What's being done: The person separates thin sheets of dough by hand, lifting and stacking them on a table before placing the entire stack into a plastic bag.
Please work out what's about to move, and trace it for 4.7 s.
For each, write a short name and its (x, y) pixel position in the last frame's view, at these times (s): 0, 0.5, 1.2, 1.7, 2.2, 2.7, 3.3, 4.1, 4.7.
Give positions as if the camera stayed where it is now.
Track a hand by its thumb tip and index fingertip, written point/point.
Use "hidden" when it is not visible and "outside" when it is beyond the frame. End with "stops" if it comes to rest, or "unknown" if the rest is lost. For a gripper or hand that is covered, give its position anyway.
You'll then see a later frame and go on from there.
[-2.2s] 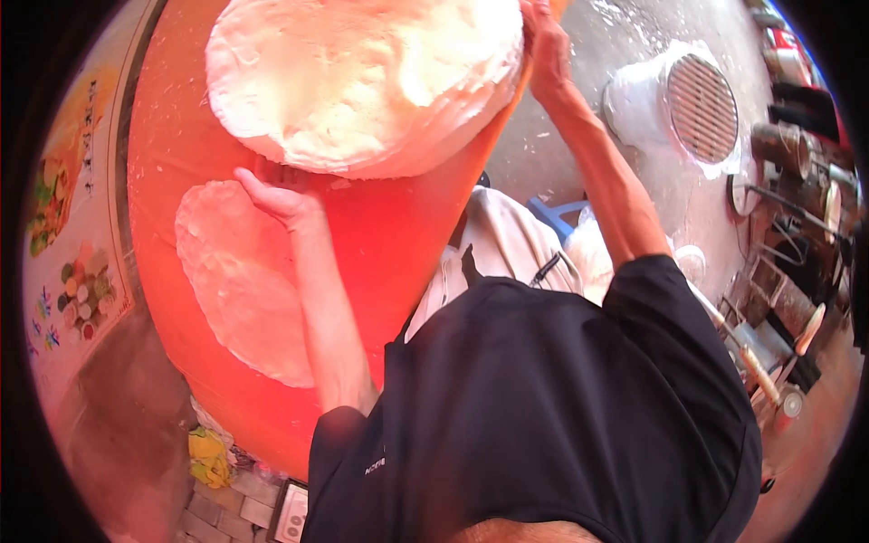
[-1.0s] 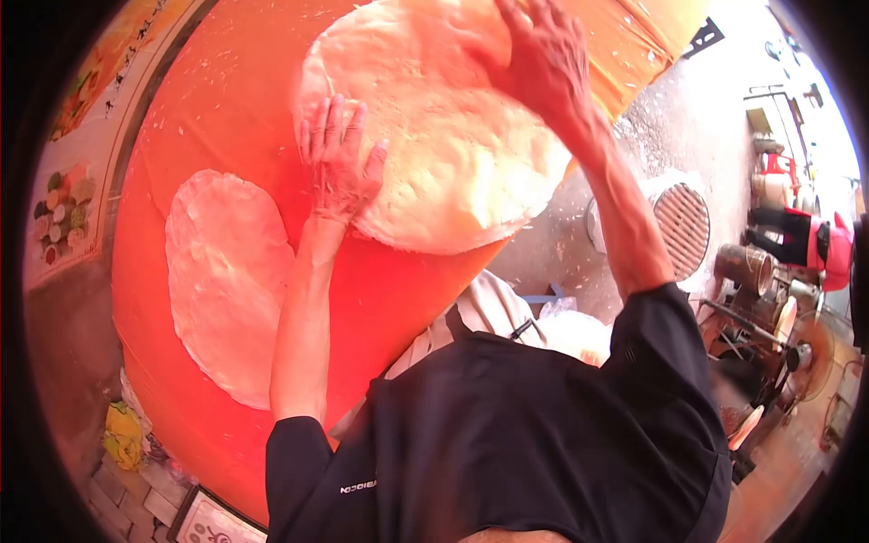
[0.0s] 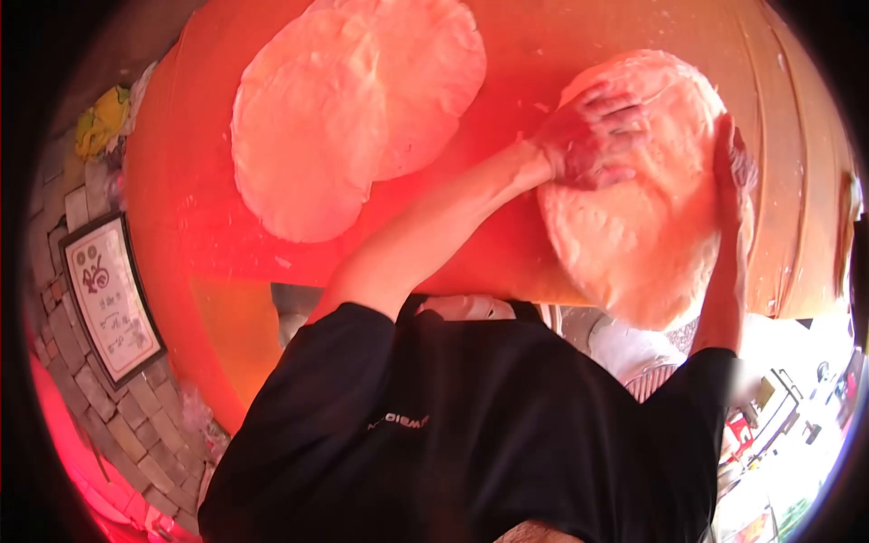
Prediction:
thick stack of dough sheets: (638, 187) (599, 188) (324, 157) stops
thin round dough sheet: (308, 125) (308, 125) (266, 156) (342, 127) (348, 119) (349, 109) (299, 88) hidden hidden
thin round dough sheet: hidden hidden hidden hidden hidden (305, 168) (320, 154) (285, 164) (228, 122)
left hand: (626, 176)/(645, 142) (466, 211)/(471, 190) (290, 251)/(305, 257) (260, 177)/(285, 167) (291, 171)/(298, 163) (278, 183)/(289, 174) (273, 189)/(292, 181) (257, 200)/(279, 196) (252, 187)/(265, 180)
right hand: (726, 125)/(726, 129) (703, 112)/(718, 92) (246, 171)/(259, 172) (383, 142)/(412, 122) (290, 181)/(291, 158) (324, 58)/(334, 62) (233, 143)/(240, 142) (253, 236)/(246, 200) (227, 125)/(228, 117)

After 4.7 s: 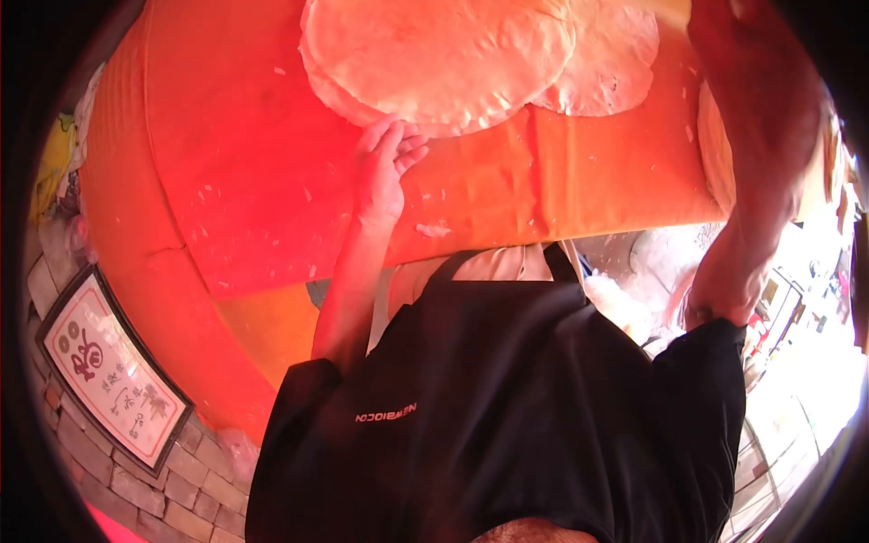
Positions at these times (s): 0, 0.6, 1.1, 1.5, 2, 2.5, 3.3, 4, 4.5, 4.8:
thin round dough sheet: (437, 52) (452, 29) (440, 23) (440, 24) (437, 23) (374, 26) hidden hidden hidden hidden
thin round dough sheet: hidden hidden hidden hidden hidden hidden (428, 70) (432, 84) (437, 79) (441, 84)
left hand: (392, 122)/(402, 114) (405, 104)/(411, 109) (399, 102)/(419, 105) (381, 87)/(406, 85) (387, 116)/(392, 104) (357, 84)/(349, 60) (388, 141)/(391, 137) (332, 180)/(370, 145) (372, 164)/(377, 147) (374, 162)/(375, 143)
right hand: (673, 17)/(659, 3) (472, 82)/(472, 81) (420, 101)/(417, 84) (440, 94)/(437, 70) (463, 68)/(458, 66) (507, 64)/(502, 55) unknown

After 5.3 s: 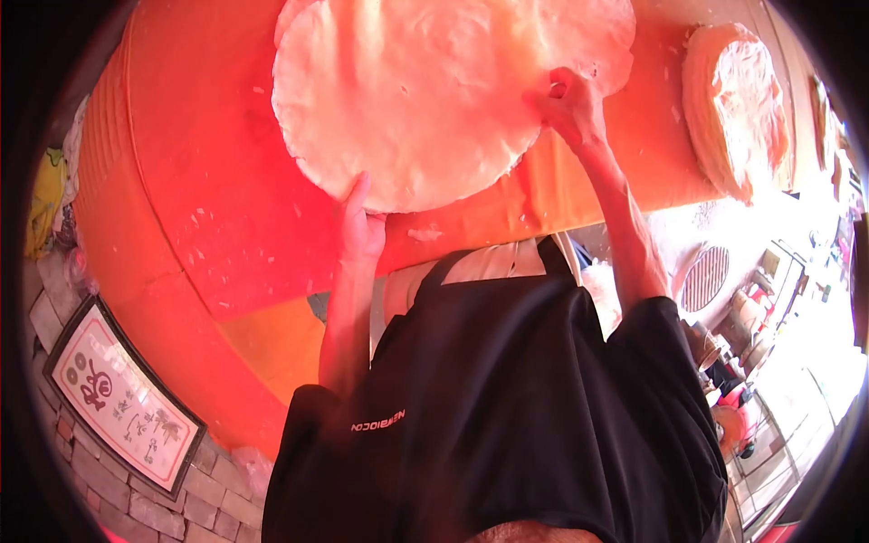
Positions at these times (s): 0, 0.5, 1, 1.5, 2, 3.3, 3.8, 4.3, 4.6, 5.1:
thin round dough sheet: (410, 92) (402, 61) (521, 1) (509, 20) outside hidden hidden hidden hidden hidden
thin round dough sheet: hidden hidden (364, 63) (364, 63) (399, 52) (409, 38) (396, 48) (486, 5) outside hidden
thin round dough sheet: hidden hidden hidden hidden hidden hidden hidden (422, 106) (422, 88) (435, 79)
left hand: (362, 174)/(361, 156) (344, 135)/(377, 114) (460, 91)/(470, 88) (497, 77)/(502, 85) (459, 107)/(471, 107) (361, 109)/(362, 105) (362, 100)/(362, 85) (420, 161)/(423, 144) (409, 174)/(415, 164) (397, 193)/(424, 198)
right hand: (531, 95)/(544, 83) (445, 102)/(446, 77) (550, 47)/(549, 39) (522, 77)/(512, 50) outside (422, 69)/(422, 63) (368, 117)/(386, 81) outside unknown

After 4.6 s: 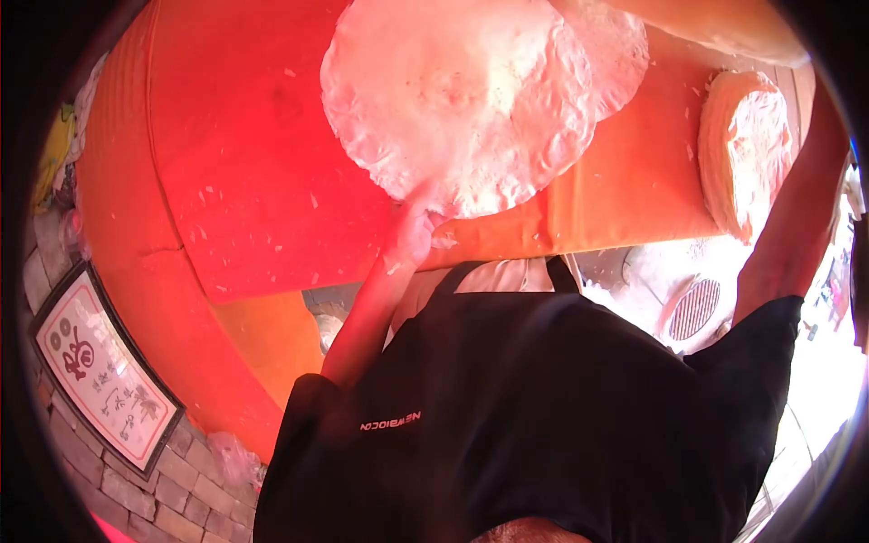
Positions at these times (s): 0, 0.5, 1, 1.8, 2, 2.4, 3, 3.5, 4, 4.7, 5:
thin round dough sheet: (459, 98) (476, 91) (460, 105) (611, 134) (755, 96) hidden hidden hidden hidden hidden hidden
thin stack of dough sheets: (614, 57) (614, 57) (614, 57) (614, 57) (614, 57) (554, 36) (545, 37) (566, 42) (534, 72) (526, 107) (538, 115)
left hand: (435, 181)/(440, 172) (422, 198)/(447, 207) (452, 215)/(457, 209) (369, 130)/(378, 121) (444, 100)/(450, 101) (481, 84)/(488, 89) (497, 82)/(507, 83) (460, 86)/(511, 83) (429, 98)/(450, 88) (398, 111)/(401, 96) (421, 114)/(412, 93)

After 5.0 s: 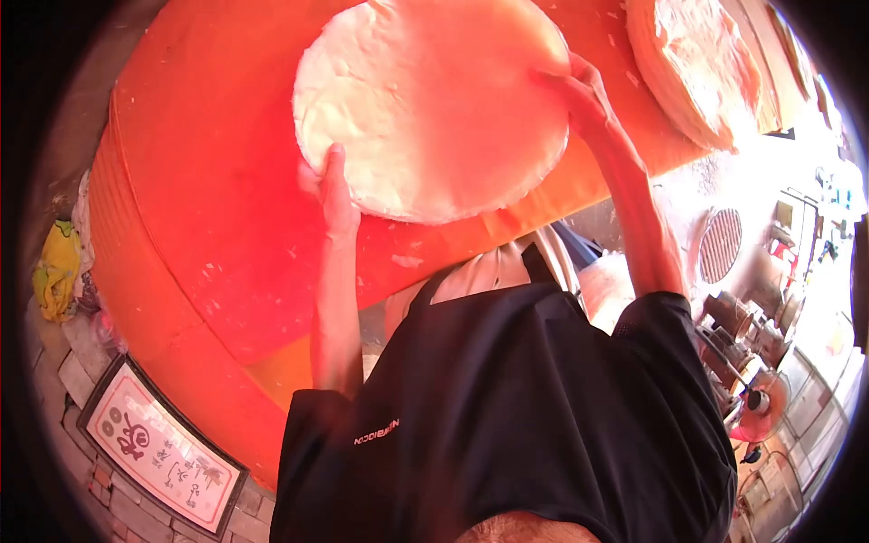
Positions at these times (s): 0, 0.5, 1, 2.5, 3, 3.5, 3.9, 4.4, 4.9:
thick stack of dough sheets: (695, 61) (695, 61) hidden (704, 83) (705, 77) (704, 81) (706, 78) (700, 71) (699, 70)
thin stack of dough sheets: (432, 106) (449, 107) (717, 83) (719, 84) (717, 78) (723, 86) (729, 87) (723, 80) (722, 80)
left hand: (339, 149)/(330, 133) (340, 149)/(332, 138) outside (704, 31)/(710, 12) (705, 31)/(709, 9) (702, 28)/(709, 11) (705, 32)/(712, 15) outside (664, 8)/(648, 5)
right hand: (536, 72)/(527, 60) (540, 84)/(537, 89) (781, 85)/(769, 73) (724, 112)/(738, 93) (739, 109)/(756, 98) (745, 77)/(753, 64) (745, 77)/(751, 65) (760, 105)/(755, 94) (763, 108)/(754, 95)

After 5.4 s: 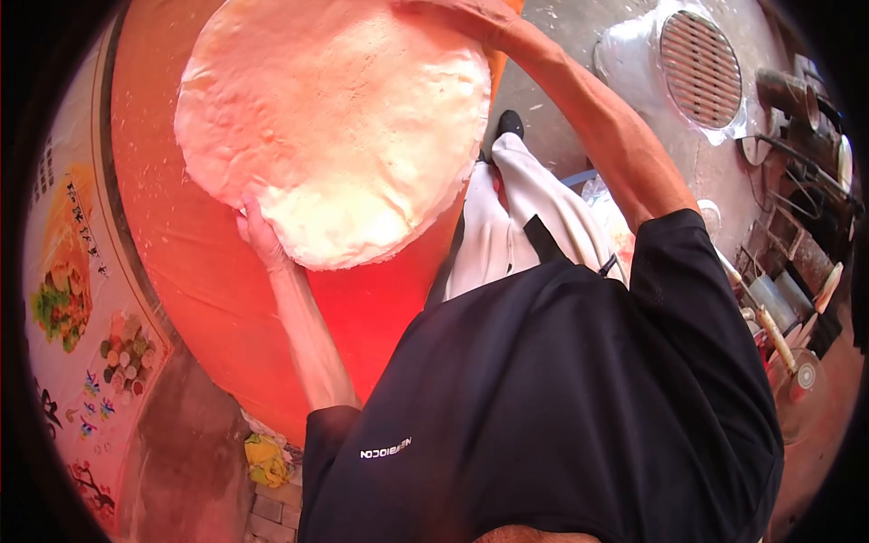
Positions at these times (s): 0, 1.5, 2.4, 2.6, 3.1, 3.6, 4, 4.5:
thick stack of dough sheets: (333, 122) (332, 96) (332, 96) (332, 96) (332, 96) (332, 96) (330, 117) (326, 128)
left hand: (248, 194)/(252, 180) (368, 175)/(332, 133) (442, 171)/(394, 106) (443, 172)/(398, 107) (411, 144)/(374, 100) (294, 263)/(310, 243) (318, 254)/(343, 227) (327, 264)/(377, 224)
right hand: outside (597, 276)/(594, 277) (588, 275)/(612, 260) (583, 272)/(608, 257) (591, 247)/(595, 234) (488, 176)/(449, 183) (495, 184)/(442, 186) (487, 169)/(418, 183)

